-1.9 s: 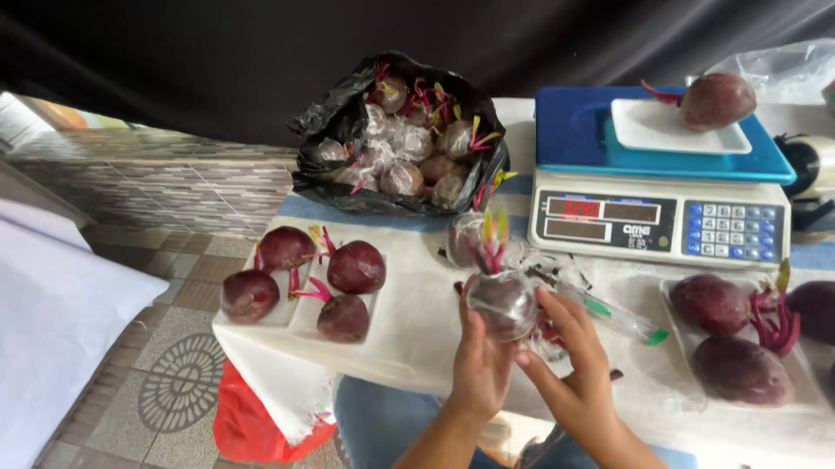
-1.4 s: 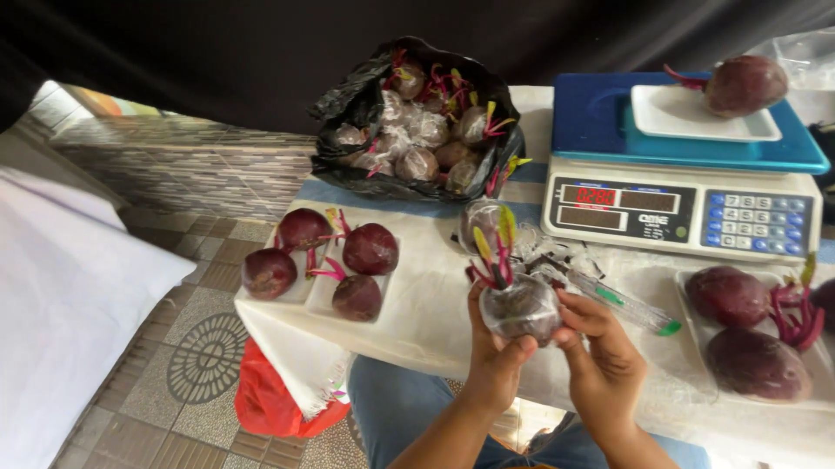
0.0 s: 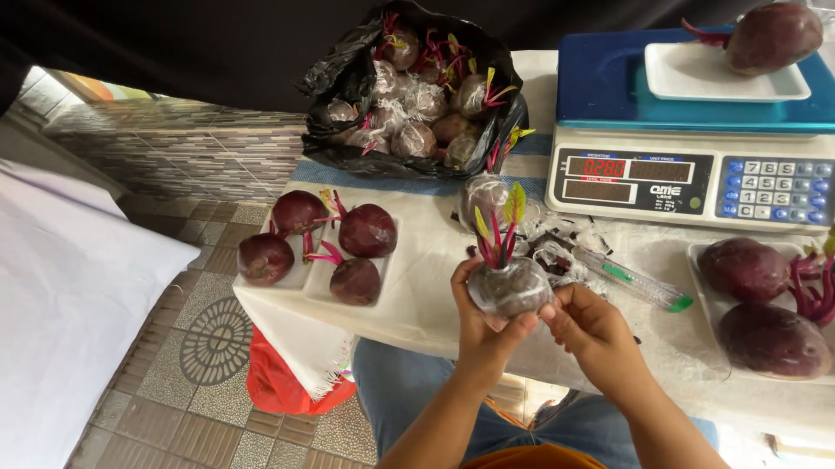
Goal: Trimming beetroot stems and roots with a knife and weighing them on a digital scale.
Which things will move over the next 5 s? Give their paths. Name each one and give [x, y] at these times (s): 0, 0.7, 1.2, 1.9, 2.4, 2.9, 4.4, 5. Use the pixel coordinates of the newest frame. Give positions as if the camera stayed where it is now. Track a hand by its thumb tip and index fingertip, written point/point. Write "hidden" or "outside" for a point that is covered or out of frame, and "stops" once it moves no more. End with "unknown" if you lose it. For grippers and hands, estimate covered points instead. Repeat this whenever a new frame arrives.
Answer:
beetroot with pink stems and yellow-green leaves: [509, 288] [495, 297] [492, 307] hidden hidden [545, 282] [552, 284] [576, 319]
clear plastic wrap: [510, 290] [496, 300] [493, 308] hidden hidden [552, 284] [553, 289] [577, 321]
left hand: [532, 318]/[485, 264] [458, 291]/[519, 277] [459, 285]/[526, 274] unknown
right hand: [545, 311]/[551, 322] [543, 364]/[538, 369] [520, 335]/[529, 298] unknown

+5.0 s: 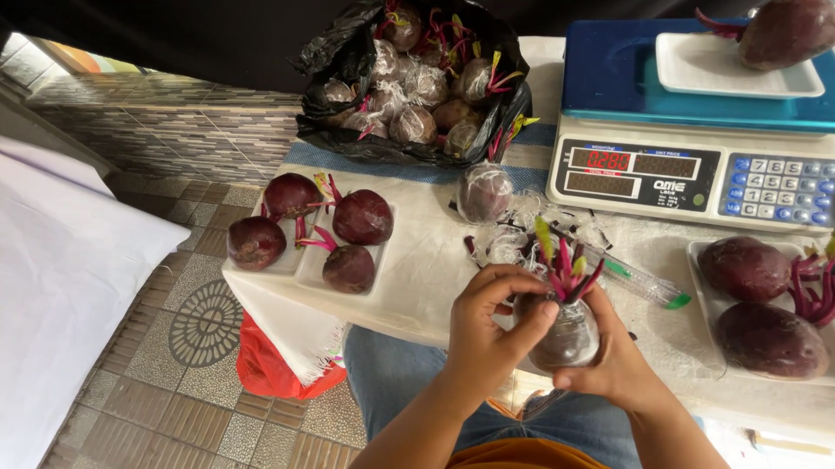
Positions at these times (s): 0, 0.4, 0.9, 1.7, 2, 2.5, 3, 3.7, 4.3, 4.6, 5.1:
beetroot with pink stems and yellow-green leaves: [561, 331] [571, 324] [595, 283] [519, 285] [504, 280] [510, 278] [501, 276] [546, 293] [531, 288] [535, 298] [534, 307]
clear plastic wrap: [562, 332] [567, 322] [593, 303] [522, 285] [517, 284] [541, 290] [498, 301] [549, 297] [542, 294] [548, 303] [537, 308]
left hand: [549, 305]/[547, 292] [532, 296]/[540, 306] [609, 399]/[612, 394] [521, 309]/[496, 254] [475, 292]/[504, 254] [508, 299]/[480, 245] [540, 302]/[477, 252] [544, 326]/[529, 264] [541, 322]/[529, 269] [517, 333]/[534, 272] [548, 351]/[535, 271]
right hand: [555, 380]/[554, 278] [574, 357]/[557, 280] [571, 320]/[614, 262] [560, 307]/[548, 264] [615, 332]/[574, 326] [572, 332]/[622, 321] [521, 377]/[531, 388] [553, 345]/[602, 326] [557, 351]/[579, 372] [609, 339]/[629, 336] [551, 350]/[596, 369]

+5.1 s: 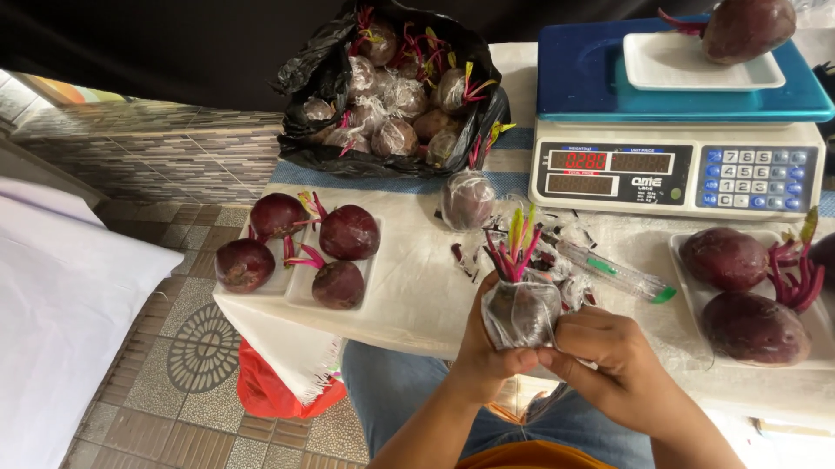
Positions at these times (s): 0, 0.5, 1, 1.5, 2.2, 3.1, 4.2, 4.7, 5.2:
beetroot with pink stems and yellow-green leaves: [521, 314] [535, 318] [500, 282] [493, 275] [525, 304] [533, 299] [558, 312] [548, 332] [595, 298]
clear plastic wrap: [523, 315] [542, 325] [508, 291] [508, 277] [532, 308] [541, 304] [544, 310] [524, 305] [600, 313]
left hand: [536, 357]/[521, 278] [524, 364]/[529, 272] [453, 287]/[507, 272] [473, 304]/[460, 250] [538, 344]/[513, 273] [512, 290]/[519, 275] [546, 351]/[506, 315] [486, 297]/[466, 323] [567, 378]/[547, 399]
right hand: [539, 356]/[584, 372] [595, 356]/[616, 372] [520, 385]/[550, 392] [616, 295]/[601, 276] [574, 307]/[597, 343] [527, 361]/[551, 380] [534, 340]/[584, 271] [521, 348]/[561, 293] [562, 328]/[626, 272]

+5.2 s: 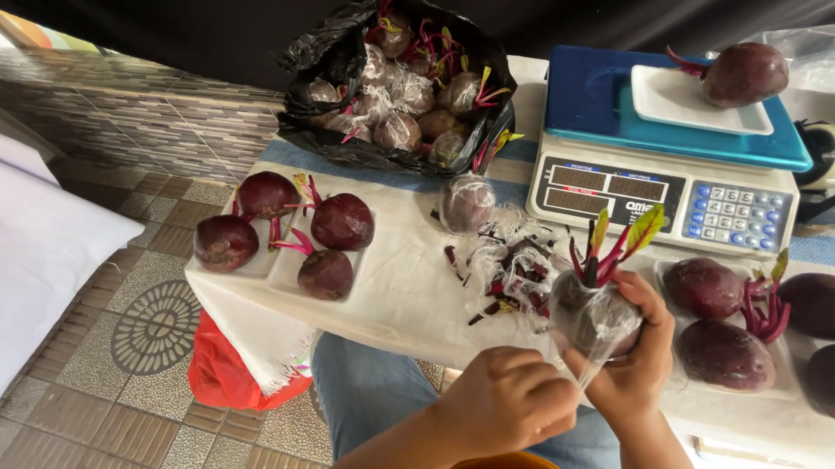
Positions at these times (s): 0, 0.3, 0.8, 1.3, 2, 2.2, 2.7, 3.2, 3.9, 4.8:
beetroot with pink stems and yellow-green leaves: [595, 313] [599, 313] [562, 334] [578, 323] [599, 332] [619, 340] [658, 317] [537, 293] [490, 300] [513, 328]
clear and green utility knife: [605, 286] [605, 286] [605, 286] [605, 286] [605, 286] [605, 286] [605, 286] [605, 286] [600, 271] [579, 346]
clear plastic wrap: [596, 328] [586, 312] [524, 312] [528, 300] [506, 282] [493, 231] [471, 201] stops
left hand: [562, 389]/[542, 408] [532, 344]/[522, 317] [501, 300]/[505, 306] [493, 332]/[497, 307] [470, 264]/[475, 264] [456, 172]/[463, 176] [508, 245]/[478, 127] [511, 292]/[525, 264] [481, 304]/[491, 273] [531, 372]/[507, 289]
right hand: [558, 339]/[629, 290] [560, 334]/[628, 288] [536, 363]/[586, 298] [581, 354]/[599, 292] [635, 317]/[592, 298] [665, 325]/[611, 303] [718, 317]/[675, 283] [576, 323]/[577, 284] [620, 292]/[614, 264] [569, 355]/[559, 347]

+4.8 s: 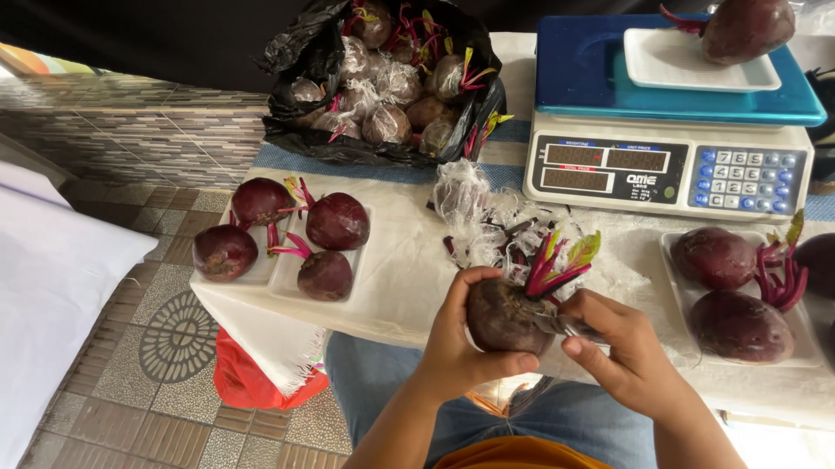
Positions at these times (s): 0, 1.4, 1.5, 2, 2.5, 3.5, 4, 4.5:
beetroot with pink stems and yellow-green leaves: [510, 317] [515, 327] [517, 329] [518, 327] [510, 315] [510, 312] [489, 287] [505, 290]
clear and green utility knife: [581, 330] [576, 323] [577, 324] [591, 325] [596, 318] [577, 320] [595, 283] [570, 313]
left hand: [530, 361]/[503, 278] [542, 366]/[503, 286] [539, 369]/[508, 288] [541, 367]/[511, 289] [542, 351]/[497, 280] [540, 346]/[498, 276] [454, 290]/[495, 264] [476, 299]/[494, 257]
right hand: [571, 340]/[562, 332] [560, 333]/[546, 308] [560, 334]/[548, 312] [559, 331]/[549, 309] [550, 317]/[555, 302] [548, 318]/[551, 308] [597, 271]/[588, 297] [577, 326]/[554, 296]

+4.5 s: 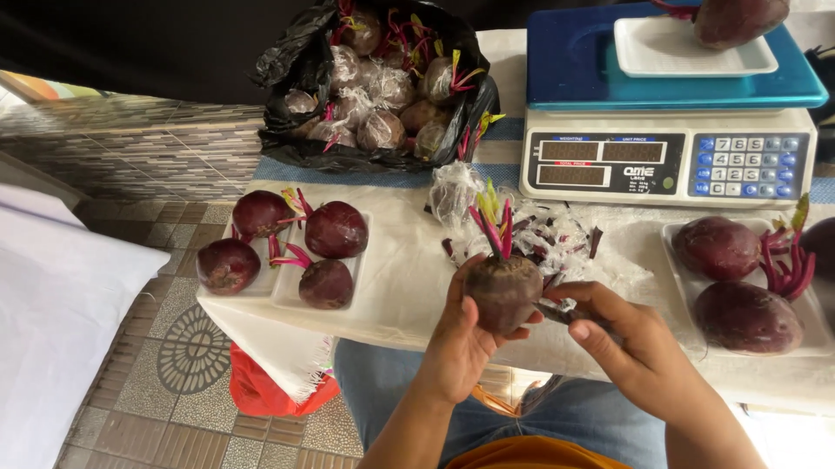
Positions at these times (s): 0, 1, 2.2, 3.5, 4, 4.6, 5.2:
beetroot with pink stems and yellow-green leaves: [502, 292] [504, 326] [513, 329] [489, 303] [477, 287] [569, 301] [635, 108]
clear and green utility knife: [568, 313] [576, 325] [584, 325] [579, 310] [586, 317] [622, 302] [695, 93]
left hand: [472, 302]/[491, 259] [525, 370]/[492, 276] [534, 370]/[506, 283] [508, 332]/[479, 268] [518, 310]/[439, 259] [566, 353]/[505, 279] [499, 276]/[479, 237]
right hand: [575, 325]/[552, 296] [559, 335]/[551, 312] [554, 331]/[556, 323] [544, 307]/[558, 297] [569, 312]/[545, 284] [611, 322]/[570, 276] [612, 151]/[657, 89]

